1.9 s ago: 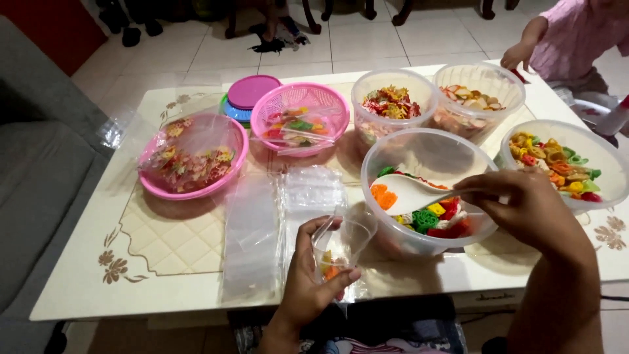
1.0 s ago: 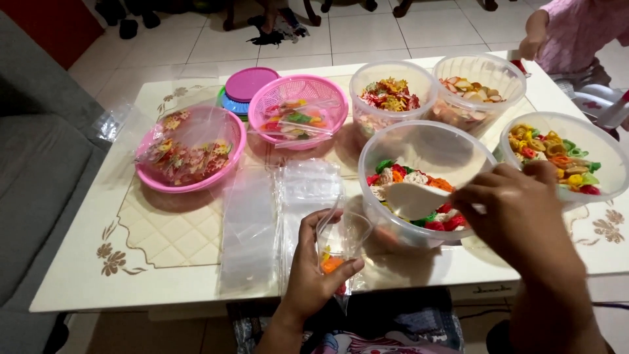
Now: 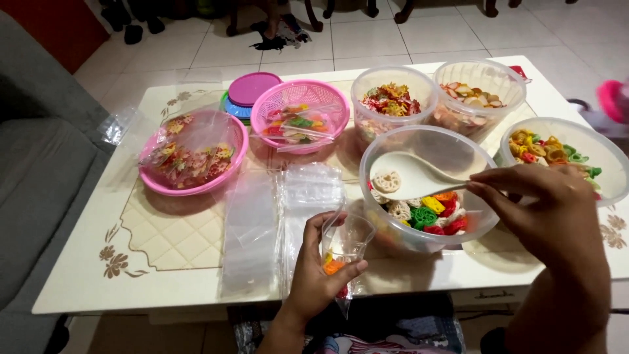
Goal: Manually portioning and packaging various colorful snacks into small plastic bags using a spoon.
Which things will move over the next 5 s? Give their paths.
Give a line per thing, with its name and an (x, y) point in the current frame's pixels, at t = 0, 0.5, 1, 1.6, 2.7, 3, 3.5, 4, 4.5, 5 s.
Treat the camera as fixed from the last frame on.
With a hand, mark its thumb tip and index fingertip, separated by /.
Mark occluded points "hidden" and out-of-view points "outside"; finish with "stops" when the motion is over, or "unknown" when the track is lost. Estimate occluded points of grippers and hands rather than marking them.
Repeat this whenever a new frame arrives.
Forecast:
white plastic spoon: (429, 183) (436, 201) (433, 208) (423, 212) (435, 185) (415, 189) (430, 193) (438, 198) stops
small clear plastic bag of colorful snacks: (343, 254) (343, 254) (341, 255) (344, 255) (350, 252) (350, 252) (339, 255) (362, 269) (360, 247) (357, 242)
left hand: (364, 260)/(339, 214) (363, 262)/(340, 217) (362, 264)/(337, 217) (365, 265)/(340, 218) (371, 260)/(344, 216) (372, 259)/(346, 216) (325, 253)/(323, 197) (318, 268)/(363, 205) (363, 256)/(355, 221) (357, 250)/(352, 228)
right hand: (469, 189)/(476, 187) (461, 206)/(464, 206) (457, 209)/(460, 208) (444, 215)/(444, 224) (478, 194)/(480, 194) (455, 201)/(461, 194) (449, 203)/(454, 195) (388, 300)/(369, 253) (368, 277)/(368, 248) (379, 252)/(372, 261)

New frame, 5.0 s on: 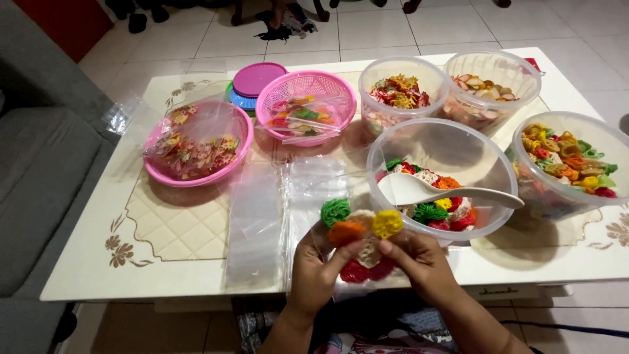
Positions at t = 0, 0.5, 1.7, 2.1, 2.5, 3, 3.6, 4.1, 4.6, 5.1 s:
small clear plastic bag of colorful snacks: (361, 236) (358, 242) (354, 234) (355, 230) (357, 235) (353, 239) (356, 249) (370, 269) (364, 267) (361, 264)
left hand: (361, 244)/(356, 221) (357, 241)/(356, 229) (365, 271)/(358, 248) (361, 266)/(355, 241) (356, 257)/(356, 240) (349, 253)/(353, 238) (349, 255)/(356, 248) (367, 277)/(370, 261) (361, 269)/(367, 258) (351, 254)/(346, 246)
right hand: (383, 246)/(375, 255) (379, 241)/(370, 231) (371, 261)/(365, 227) (371, 263)/(368, 232) (374, 272)/(369, 237) (379, 261)/(386, 259) (377, 259)/(361, 250) (378, 253)/(372, 240) (374, 261)/(373, 251) (373, 264)/(374, 238)

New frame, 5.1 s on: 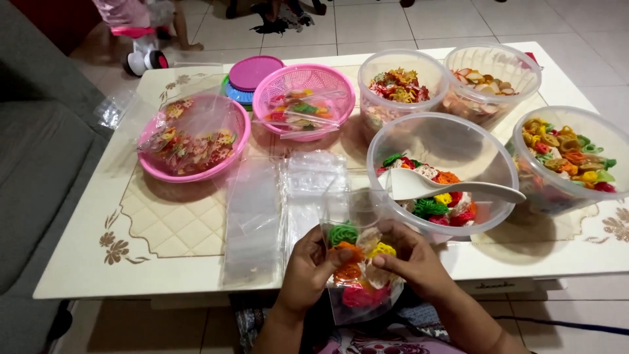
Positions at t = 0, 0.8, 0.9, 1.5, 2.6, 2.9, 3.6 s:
small clear plastic bag of colorful snacks: (361, 260) (363, 273) (363, 278) (379, 283) (387, 293) (386, 294) (387, 315)
left hand: (352, 250)/(346, 242) (358, 263)/(359, 243) (357, 250)/(356, 246) (374, 264)/(370, 259) (380, 268)/(378, 272) (375, 263)/(373, 266) (363, 318)/(362, 308)
right hand: (373, 259)/(374, 233) (380, 244)/(370, 234) (379, 252)/(370, 240) (380, 266)/(375, 256) (384, 272)/(380, 261) (381, 266)/(379, 260) (413, 306)/(396, 297)

